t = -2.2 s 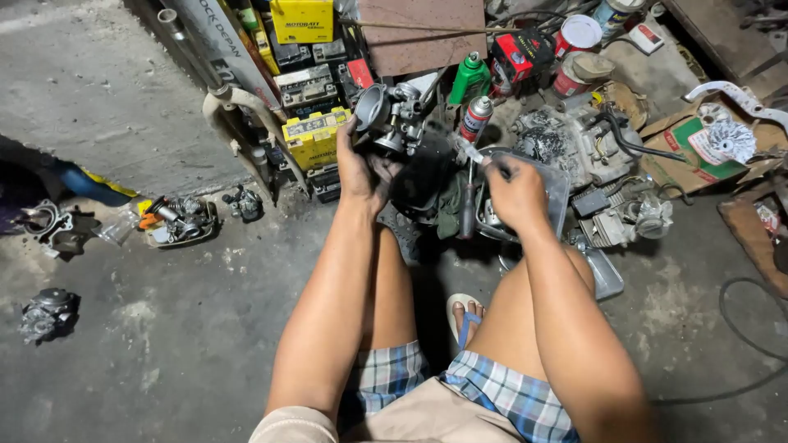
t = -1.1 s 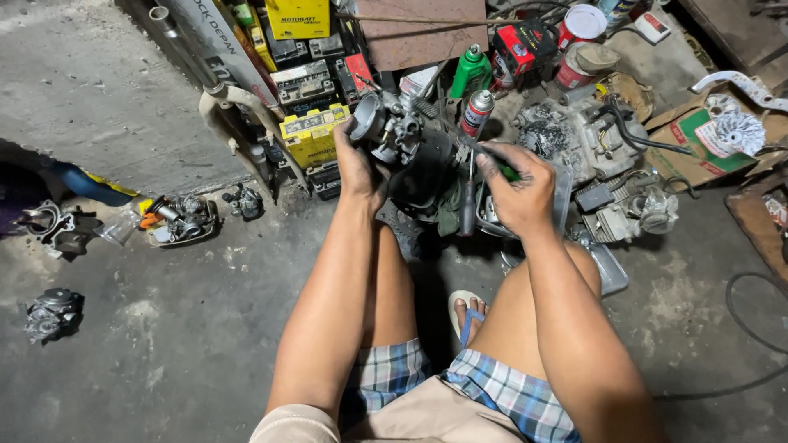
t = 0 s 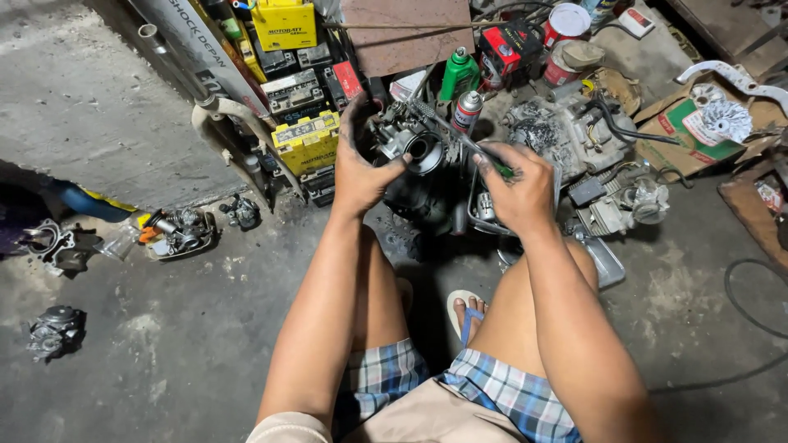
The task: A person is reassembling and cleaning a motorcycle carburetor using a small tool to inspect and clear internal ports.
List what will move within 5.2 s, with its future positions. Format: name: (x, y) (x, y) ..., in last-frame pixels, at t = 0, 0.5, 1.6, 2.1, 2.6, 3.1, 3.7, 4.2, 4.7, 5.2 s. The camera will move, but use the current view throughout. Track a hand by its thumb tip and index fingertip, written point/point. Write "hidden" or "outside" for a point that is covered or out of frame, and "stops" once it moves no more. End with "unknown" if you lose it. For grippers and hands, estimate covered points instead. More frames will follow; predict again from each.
green-handled wire brush: (463, 139) (459, 141) (469, 140) (459, 147) (456, 146) (455, 137) (461, 144) (457, 151) (457, 148) (478, 124)
left hand: (403, 156)/(356, 96) (406, 167)/(355, 93) (408, 175)/(383, 111) (398, 166)/(360, 106) (405, 170)/(370, 112) (415, 176)/(387, 118) (409, 171)/(374, 112) (407, 172)/(367, 113) (410, 173)/(373, 117) (413, 174)/(388, 122)
right hand: (479, 156)/(480, 149) (477, 160)/(478, 151) (484, 159)/(486, 155) (480, 165)/(484, 159) (475, 164)/(476, 156) (468, 155)/(469, 147) (478, 163)/(480, 157) (472, 172)/(473, 164) (472, 169)/(474, 161) (486, 146)/(485, 139)

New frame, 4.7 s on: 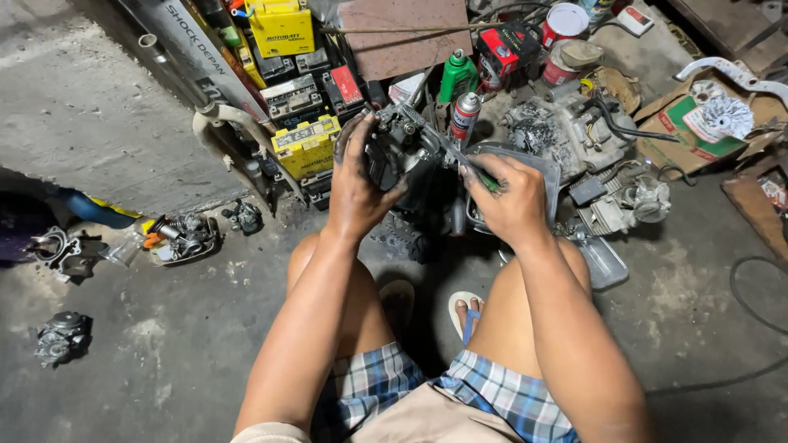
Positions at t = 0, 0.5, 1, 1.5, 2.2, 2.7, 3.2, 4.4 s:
silver metal carburetor: (399, 146) (400, 146) (392, 139) (394, 144) (404, 151) (406, 152) (412, 164) (404, 156)
green-handled wire brush: (451, 149) (472, 125) (441, 188) (480, 113) (450, 143) (447, 150) (456, 160) (467, 143)
left hand: (405, 175)/(366, 120) (408, 176)/(380, 125) (403, 175)/(347, 120) (404, 176)/(362, 119) (412, 184)/(386, 128) (405, 178)/(388, 125) (398, 190)/(418, 156) (397, 185)/(415, 164)
right hand: (466, 169)/(468, 162) (481, 147)/(479, 139) (448, 196)/(459, 188) (484, 143)/(477, 136) (466, 164)/(458, 145) (466, 171)/(461, 155) (474, 179)/(469, 162) (482, 165)/(474, 148)

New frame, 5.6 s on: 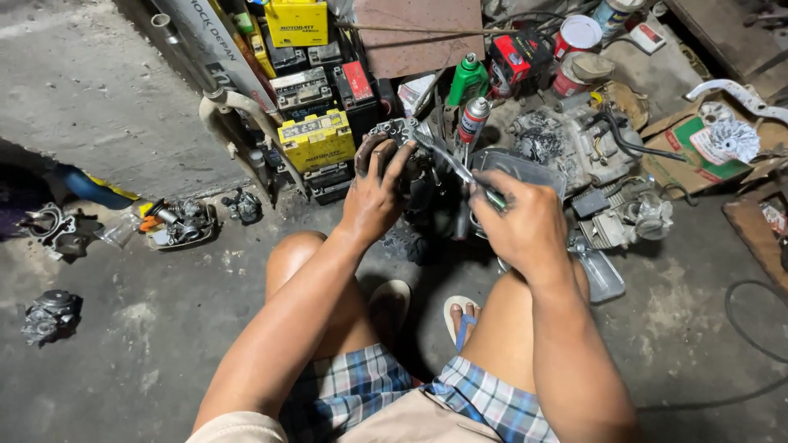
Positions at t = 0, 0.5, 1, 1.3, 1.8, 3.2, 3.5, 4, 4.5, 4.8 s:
silver metal carburetor: (404, 150) (405, 147) (401, 152) (414, 157) (418, 158) (376, 127) (383, 126) (395, 122) (388, 118) (379, 117)
green-handled wire brush: (459, 169) (479, 142) (451, 166) (452, 152) (456, 148) (453, 141) (456, 145) (476, 142) (469, 141) (465, 146)
left hand: (414, 175)/(414, 141) (414, 175)/(395, 138) (415, 173)/(401, 139) (421, 182)/(419, 145) (420, 187)/(420, 147) (331, 124)/(383, 135) (337, 124)/(388, 132) (354, 122)/(398, 126) (343, 118)/(392, 127) (338, 125)/(397, 132)
right hand: (481, 193)/(475, 180) (493, 168)/(491, 151) (467, 185)/(464, 176) (465, 172)/(463, 164) (467, 171)/(467, 159) (471, 158)/(465, 160) (474, 161)/(473, 166) (490, 157)/(489, 161) (485, 160)/(485, 163) (483, 161)/(483, 166)

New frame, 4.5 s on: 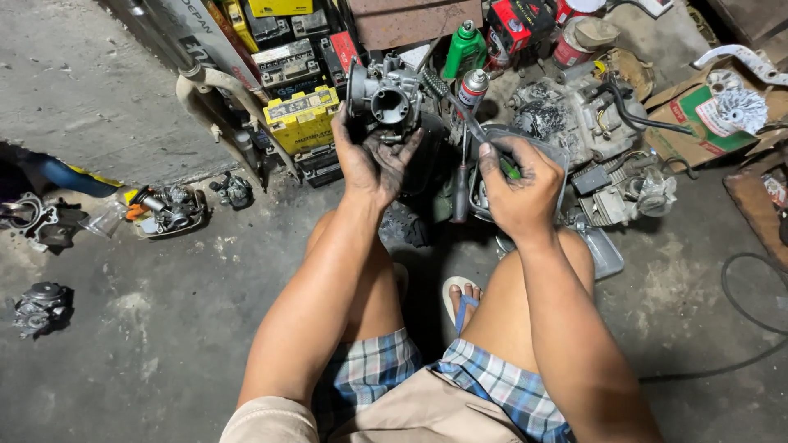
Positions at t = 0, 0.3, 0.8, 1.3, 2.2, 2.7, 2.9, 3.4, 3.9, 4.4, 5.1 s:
silver metal carburetor: (383, 97) (374, 96) (368, 96) (371, 103) (367, 106) (359, 110) (362, 112) (367, 116) (389, 131) (403, 140) (420, 151)
green-handled wire brush: (472, 123) (467, 128) (458, 138) (466, 135) (471, 137) (473, 130) (459, 133) (465, 128) (482, 138) (471, 137) (486, 106)
left hand: (334, 98)/(388, 108) (329, 106)/(393, 112) (327, 112)/(389, 111) (326, 108)/(386, 102) (331, 119)/(359, 115) (325, 119)/(364, 115) (330, 116)/(377, 114) (343, 116)/(381, 124) (355, 108)/(394, 111) (363, 107)/(397, 137) (379, 113)/(406, 143)
right hand: (489, 143)/(489, 147) (487, 145)/(486, 149) (474, 155)/(478, 154) (483, 151)/(487, 155) (487, 157)/(490, 154) (492, 147)/(494, 151) (479, 153)/(481, 152) (483, 150)/(483, 149) (496, 150)/(500, 149) (487, 154)/(493, 150) (477, 146)/(477, 140)

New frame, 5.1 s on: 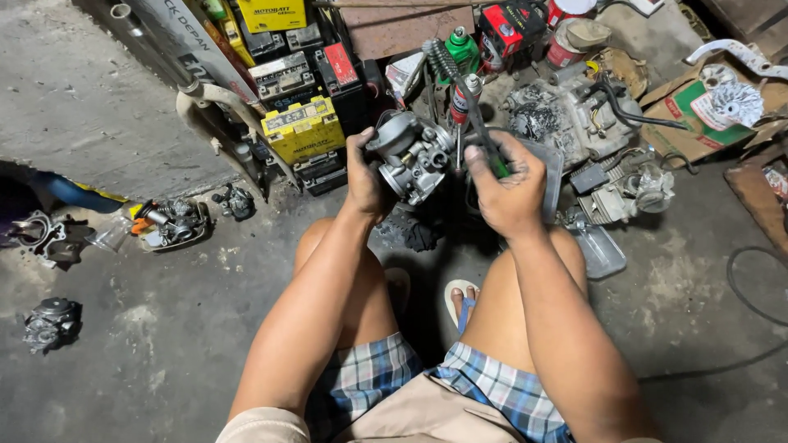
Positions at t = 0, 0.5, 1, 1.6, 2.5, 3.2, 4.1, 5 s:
silver metal carburetor: (411, 156) (420, 169) (416, 167) (426, 177) (371, 144) (399, 144) (392, 128) (398, 131)
green-handled wire brush: (473, 111) (447, 133) (480, 115) (452, 132) (456, 148) (465, 137) (452, 146) (458, 155)
left hand: (369, 121)/(397, 150) (386, 146)/(400, 149) (384, 131)/(412, 140) (409, 162)/(434, 156) (321, 119)/(358, 124) (377, 152)/(381, 118) (394, 137)/(358, 109) (417, 157)/(366, 104)
right hand: (466, 149)/(465, 143) (460, 169)/(466, 166) (472, 146)/(478, 163) (459, 172)/(462, 169) (476, 159)/(477, 168) (483, 152)/(479, 158) (476, 158)/(479, 154) (474, 175)/(476, 174)

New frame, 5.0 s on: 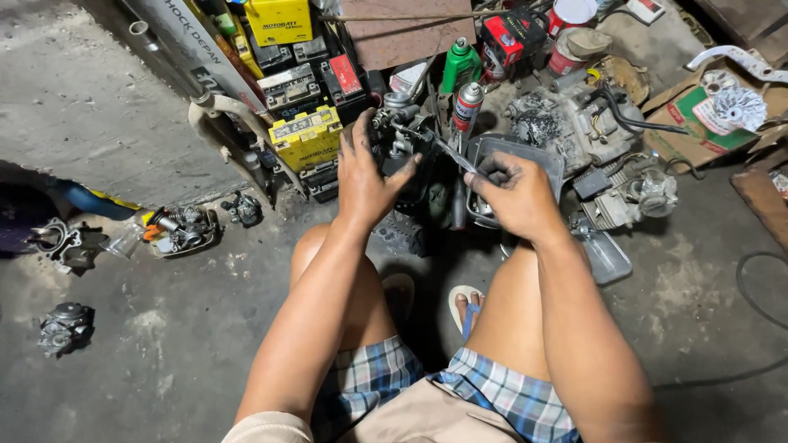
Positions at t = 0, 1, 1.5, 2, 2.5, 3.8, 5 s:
silver metal carburetor: (400, 137) (389, 126) (398, 138) (393, 140) (403, 139) (413, 136) (428, 134)
green-handled wire brush: (458, 159) (450, 142) (447, 153) (450, 159) (452, 163) (467, 147) (479, 167)
left hand: (418, 161)/(369, 111) (379, 128)/(362, 131) (399, 136)/(373, 139) (406, 146)/(360, 123) (420, 153)/(367, 118) (397, 136)/(383, 129) (432, 144)/(390, 118)
right hand: (474, 179)/(477, 178) (477, 157)/(471, 146) (468, 162)/(467, 151) (473, 178)/(473, 172) (466, 180)/(463, 175) (483, 167)/(482, 154) (502, 188)/(503, 180)

